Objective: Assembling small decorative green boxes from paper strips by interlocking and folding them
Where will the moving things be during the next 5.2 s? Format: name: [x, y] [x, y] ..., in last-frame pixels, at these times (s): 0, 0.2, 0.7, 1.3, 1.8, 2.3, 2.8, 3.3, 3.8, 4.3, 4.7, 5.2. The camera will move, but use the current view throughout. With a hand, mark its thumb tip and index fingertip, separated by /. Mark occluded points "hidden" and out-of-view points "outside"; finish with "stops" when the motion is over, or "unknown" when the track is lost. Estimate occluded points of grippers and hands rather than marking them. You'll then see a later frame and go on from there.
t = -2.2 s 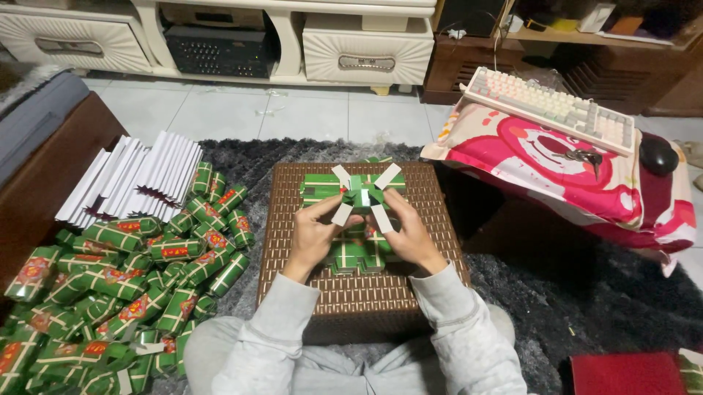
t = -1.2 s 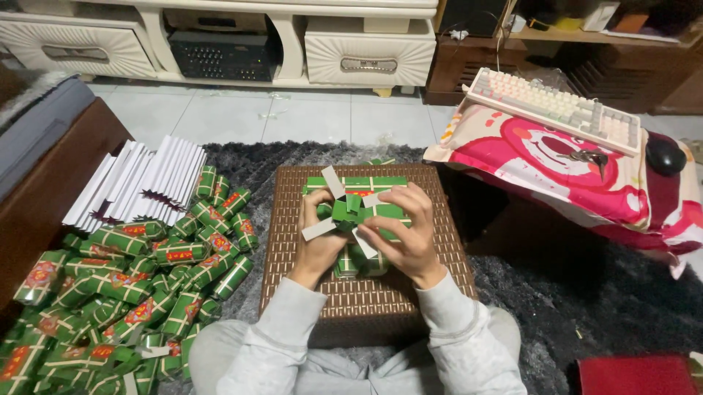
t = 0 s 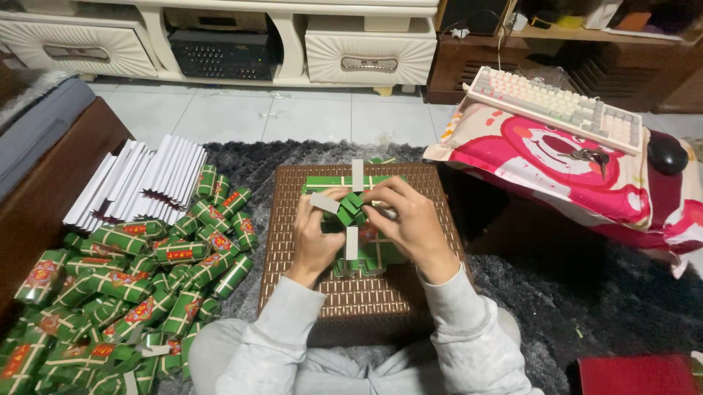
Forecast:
small green paper box with red label: [349, 213] [346, 217] [345, 213] [354, 209] [354, 207] [350, 208] [355, 204] [354, 205] [355, 202] [358, 203] [359, 203] [363, 189]
left hand: [340, 221]/[347, 193] [350, 217]/[340, 197] [370, 232]/[343, 187] [351, 224]/[344, 193] [355, 222]/[347, 193] [349, 219]/[347, 193] [350, 217]/[350, 192] [359, 218]/[348, 196] [350, 196]/[344, 185] [354, 196]/[354, 188] [355, 201]/[357, 195] [363, 198]/[357, 186]
right hand: [365, 209]/[361, 202] [364, 208]/[358, 207] [366, 212]/[357, 200] [378, 219]/[362, 219] [405, 244]/[355, 210] [405, 198]/[395, 182] [395, 219]/[362, 201] [374, 206]/[391, 169] [367, 193]/[374, 185] [371, 190]/[371, 181] [369, 192]/[367, 183] [368, 195]/[374, 188]

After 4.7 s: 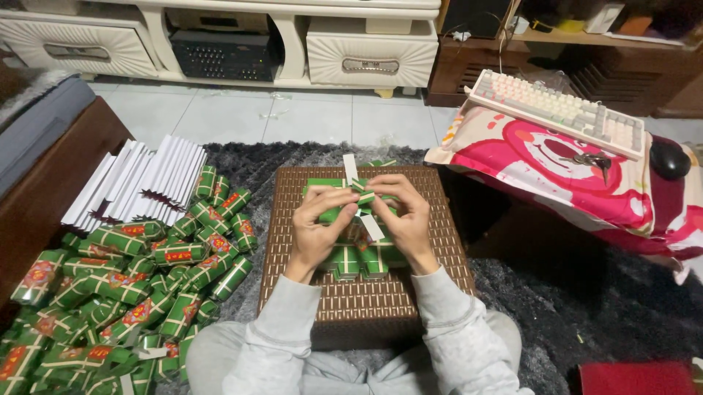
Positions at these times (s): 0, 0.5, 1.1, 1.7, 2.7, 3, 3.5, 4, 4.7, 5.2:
small green paper box with red label: [359, 207] [363, 193] [365, 183] [363, 183] [364, 183] [366, 184] [382, 192] [371, 185] [359, 190] [358, 187]
left hand: [355, 205]/[357, 198] [363, 202]/[358, 190] [353, 200]/[352, 203] [356, 207]/[357, 211] [356, 204]/[360, 211] [358, 208]/[361, 213] [371, 219]/[372, 222] [350, 203]/[350, 202] [352, 204]/[349, 197] [355, 207]/[356, 198]
right hand: [369, 196]/[368, 187] [368, 199]/[374, 192] [367, 204]/[368, 203] [370, 205]/[370, 204] [367, 205]/[369, 207] [372, 204]/[375, 206] [378, 196]/[379, 199] [377, 196]/[376, 195] [378, 201]/[377, 193] [372, 205]/[371, 199]

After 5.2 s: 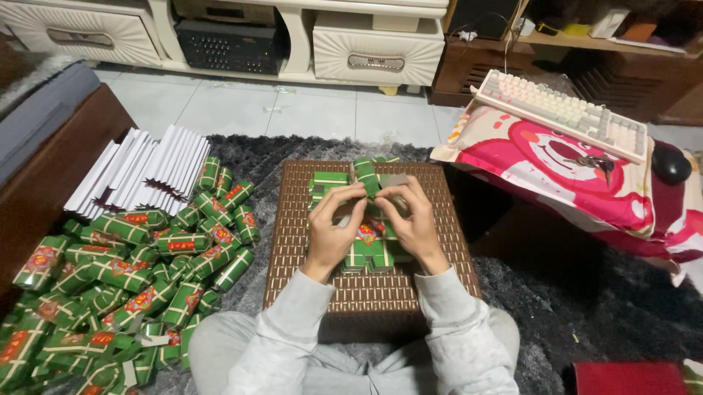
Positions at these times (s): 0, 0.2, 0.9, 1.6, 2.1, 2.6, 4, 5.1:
small green paper box with red label: [367, 181] [364, 177] [363, 182] [365, 182] [368, 183] [369, 182] [358, 183] [378, 219]
left hand: [365, 201]/[366, 191] [360, 204]/[363, 191] [369, 209]/[373, 204] [375, 212]/[378, 211] [372, 212]/[377, 211] [375, 211]/[378, 211] [369, 201]/[359, 199] [379, 216]/[377, 208]

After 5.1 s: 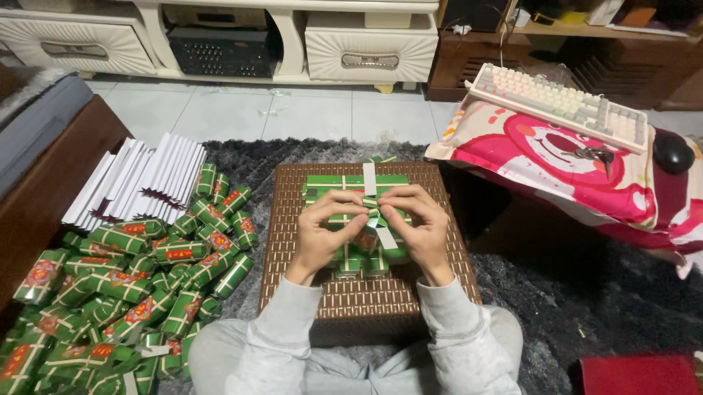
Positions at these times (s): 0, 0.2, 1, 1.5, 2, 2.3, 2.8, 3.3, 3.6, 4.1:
small green paper box with red label: [368, 221] [368, 221] [367, 219] [370, 221] [366, 220] [368, 220] [369, 219] [370, 205] [365, 214] [369, 211]
left hand: [369, 218]/[367, 210] [370, 219]/[366, 212] [373, 213]/[364, 180] [370, 214]/[374, 201] [370, 211]/[366, 191] [374, 211]/[372, 188] [368, 207]/[373, 189] [387, 219]/[365, 188] [364, 203]/[358, 196] [366, 208]/[365, 201]
right hand: [381, 206]/[381, 200] [382, 208]/[380, 199] [382, 223]/[378, 206] [383, 220]/[383, 213] [377, 224]/[381, 208] [378, 221]/[381, 206] [380, 219]/[383, 203] [386, 200]/[392, 190] [372, 212]/[371, 200] [379, 206]/[378, 196]

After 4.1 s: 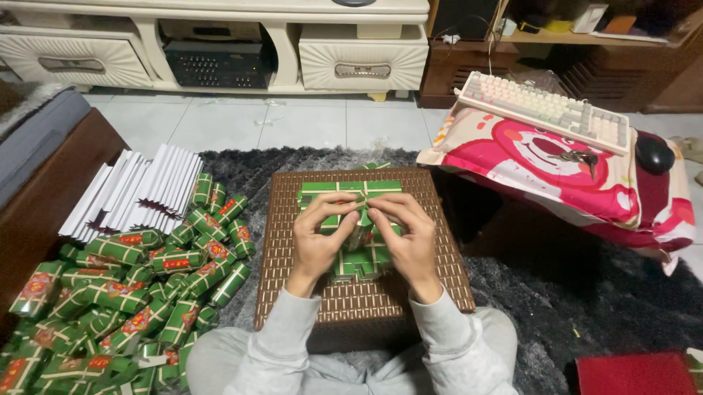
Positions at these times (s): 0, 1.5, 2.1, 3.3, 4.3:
small green paper box with red label: [361, 216] [361, 197] [365, 194] [358, 197] [352, 188]
left hand: [358, 213]/[358, 206] [355, 202]/[352, 209] [359, 210]/[357, 215] [376, 228]/[348, 177] [335, 203]/[318, 172]
right hand: [371, 211]/[370, 201] [367, 210]/[368, 207] [377, 205]/[379, 205] [379, 202]/[380, 199] [382, 196]/[384, 165]

